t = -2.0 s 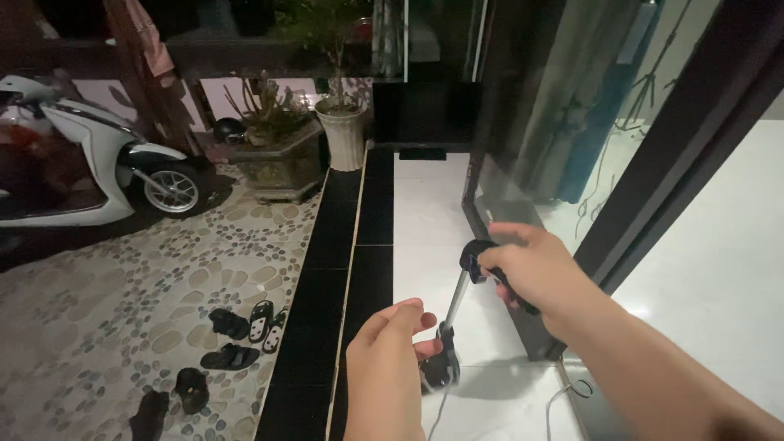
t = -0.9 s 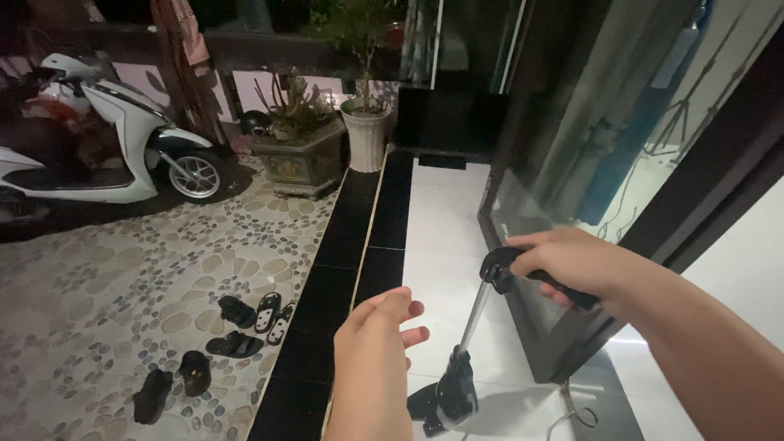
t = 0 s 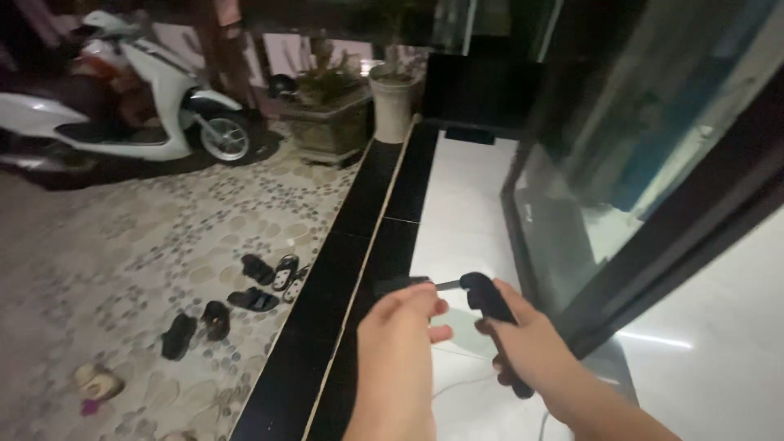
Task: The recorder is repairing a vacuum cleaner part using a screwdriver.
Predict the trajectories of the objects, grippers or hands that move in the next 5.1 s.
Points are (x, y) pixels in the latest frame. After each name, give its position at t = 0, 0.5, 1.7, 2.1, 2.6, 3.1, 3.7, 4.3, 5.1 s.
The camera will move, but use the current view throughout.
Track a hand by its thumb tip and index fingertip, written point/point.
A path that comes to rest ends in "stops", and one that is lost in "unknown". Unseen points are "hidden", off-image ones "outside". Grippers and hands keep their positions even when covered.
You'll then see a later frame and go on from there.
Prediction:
black corded stick vacuum cleaner: (456, 285) (492, 348) (468, 293) (459, 270) (452, 261) (443, 260) (418, 214) (418, 164) (403, 213)
left hand: (425, 285)/(433, 290) (489, 227)/(524, 276) (508, 302)/(503, 311) (498, 289)/(498, 284) (465, 280)/(467, 280) (453, 282)/(456, 288) (435, 233)/(438, 246) (433, 195)/(439, 202) (422, 214)/(433, 250)
right hand: (475, 324)/(482, 288) (465, 269)/(443, 289) (489, 283)/(489, 289) (480, 251)/(468, 269) (468, 275)/(476, 263) (456, 264)/(452, 278) (430, 182)/(431, 192) (435, 161)/(427, 174) (417, 238)/(415, 245)

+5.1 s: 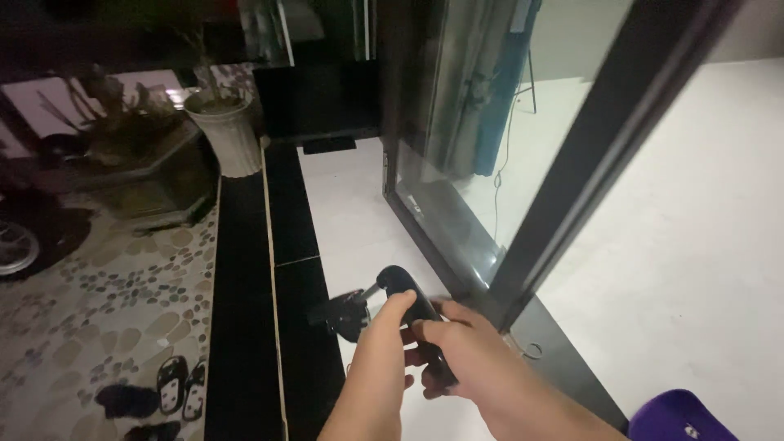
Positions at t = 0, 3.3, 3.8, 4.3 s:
black corded stick vacuum cleaner: (377, 294) outside outside outside
left hand: (406, 288)/(432, 318) outside outside outside
right hand: (419, 323)/(409, 322) outside outside outside

